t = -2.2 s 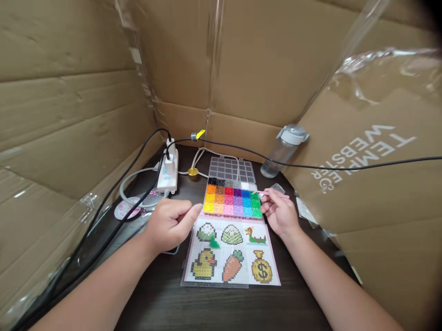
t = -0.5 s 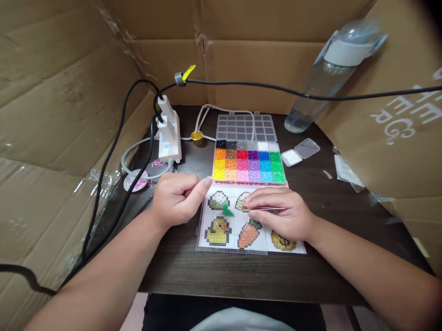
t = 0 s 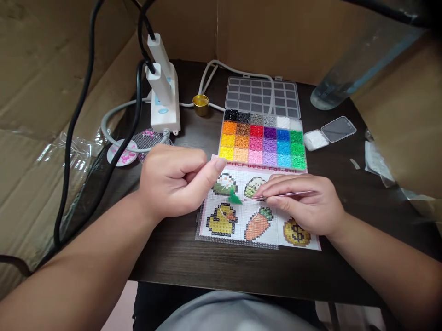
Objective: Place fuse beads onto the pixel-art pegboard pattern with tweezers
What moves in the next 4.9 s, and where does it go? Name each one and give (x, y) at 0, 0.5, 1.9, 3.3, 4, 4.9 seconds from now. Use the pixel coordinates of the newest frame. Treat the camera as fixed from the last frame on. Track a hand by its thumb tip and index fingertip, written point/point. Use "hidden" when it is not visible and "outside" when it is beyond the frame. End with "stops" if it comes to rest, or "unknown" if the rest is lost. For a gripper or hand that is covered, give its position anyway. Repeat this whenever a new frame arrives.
pink tweezers: (280, 196) (279, 196) (338, 128) (270, 195) (270, 195) (337, 132)
left hand: (222, 165)/(187, 189) (223, 164)/(188, 189) (216, 162)/(185, 186) (217, 162)/(185, 188) (217, 162)/(183, 189) (213, 159)/(180, 185)
right hand: (267, 201)/(259, 200) (266, 200)/(258, 199) (332, 133)/(328, 129) (260, 198)/(254, 199) (257, 199)/(253, 200) (327, 130)/(328, 130)

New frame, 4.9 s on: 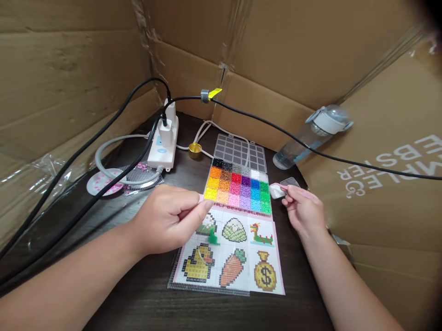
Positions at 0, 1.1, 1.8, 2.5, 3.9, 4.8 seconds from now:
pink tweezers: (293, 189) (253, 234) (255, 226) (292, 187) (247, 235) (248, 235)
left hand: (209, 203)/(179, 223) (213, 205)/(182, 226) (212, 205)/(180, 224) (199, 196)/(172, 214) (190, 183)/(169, 212) (191, 184)/(171, 213)
right hand: (286, 187)/(287, 187) (239, 236)/(234, 235) (248, 227)/(244, 227) (288, 182)/(286, 184) (240, 237)/(233, 237) (240, 237)/(234, 236)

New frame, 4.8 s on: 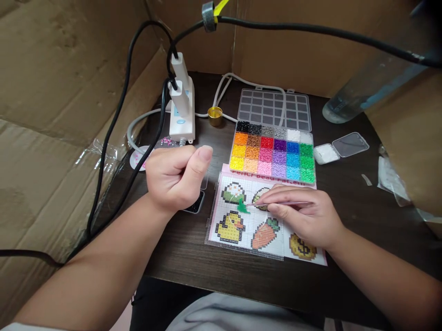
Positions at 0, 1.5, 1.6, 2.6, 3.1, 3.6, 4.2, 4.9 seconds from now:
pink tweezers: (279, 204) (307, 183) (293, 201) (275, 199) (275, 194) (315, 177) (337, 162) (364, 162)
left hand: (204, 151)/(190, 183) (207, 152)/(181, 179) (207, 152)/(181, 181) (209, 153)/(181, 180) (208, 155)/(183, 182) (205, 158)/(177, 186) (194, 155)/(169, 186) (123, 149)/(167, 178)
right hand: (269, 206)/(261, 205) (299, 185)/(293, 180) (278, 203)/(271, 200) (260, 200)/(253, 200) (264, 197)/(258, 196) (304, 177)/(299, 168) (328, 164)/(324, 159) (341, 154)/(343, 156)

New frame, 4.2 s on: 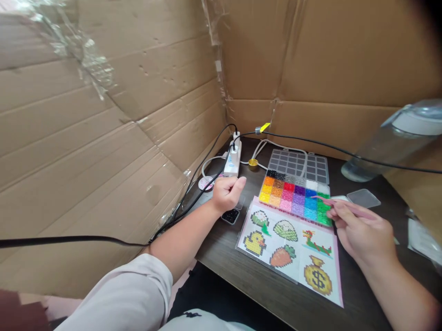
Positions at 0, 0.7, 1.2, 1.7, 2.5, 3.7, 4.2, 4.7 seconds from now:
pink tweezers: (342, 205) (360, 208) (358, 202) (362, 203) (307, 220) (295, 223) stops
left hand: (246, 181)/(230, 194) (226, 174)/(229, 191) (220, 169)/(227, 186) (219, 170)/(226, 185) (223, 167)/(227, 185) (240, 170)/(233, 188) (242, 181)/(229, 191) (244, 181)/(232, 193)
right hand: (333, 205)/(334, 203) (343, 200)/(344, 201) (347, 195)/(346, 194) (346, 195)/(347, 195) (300, 221)/(295, 218) (287, 223)/(282, 220) (281, 223)/(277, 221) (281, 223)/(277, 221)

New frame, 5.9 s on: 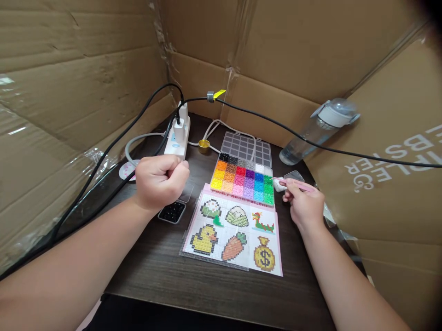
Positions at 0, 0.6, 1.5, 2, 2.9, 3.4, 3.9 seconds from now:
pink tweezers: (296, 185) (268, 197) (244, 215) (245, 215) (293, 186) (293, 184) (256, 201)
right hand: (287, 180)/(286, 180) (264, 198)/(258, 193) (234, 217)/(229, 217) (234, 217)/(229, 217) (284, 179)/(281, 179) (286, 179)/(285, 180) (252, 199)/(249, 195)

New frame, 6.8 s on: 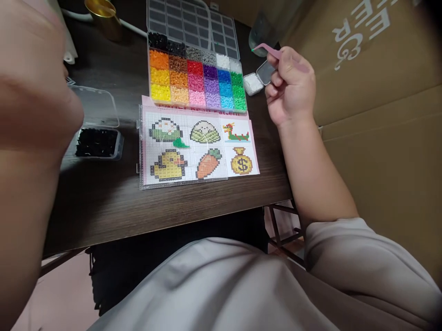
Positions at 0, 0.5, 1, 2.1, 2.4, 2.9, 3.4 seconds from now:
pink tweezers: (278, 54) (279, 45) (260, 54) (254, 70) (239, 79) (199, 121) (200, 122)
right hand: (281, 46)/(276, 51) (285, 36)/(287, 45) (267, 46)/(270, 60) (251, 67)/(252, 69) (232, 78)/(227, 77) (188, 128)/(182, 126) (188, 130)/(183, 128)

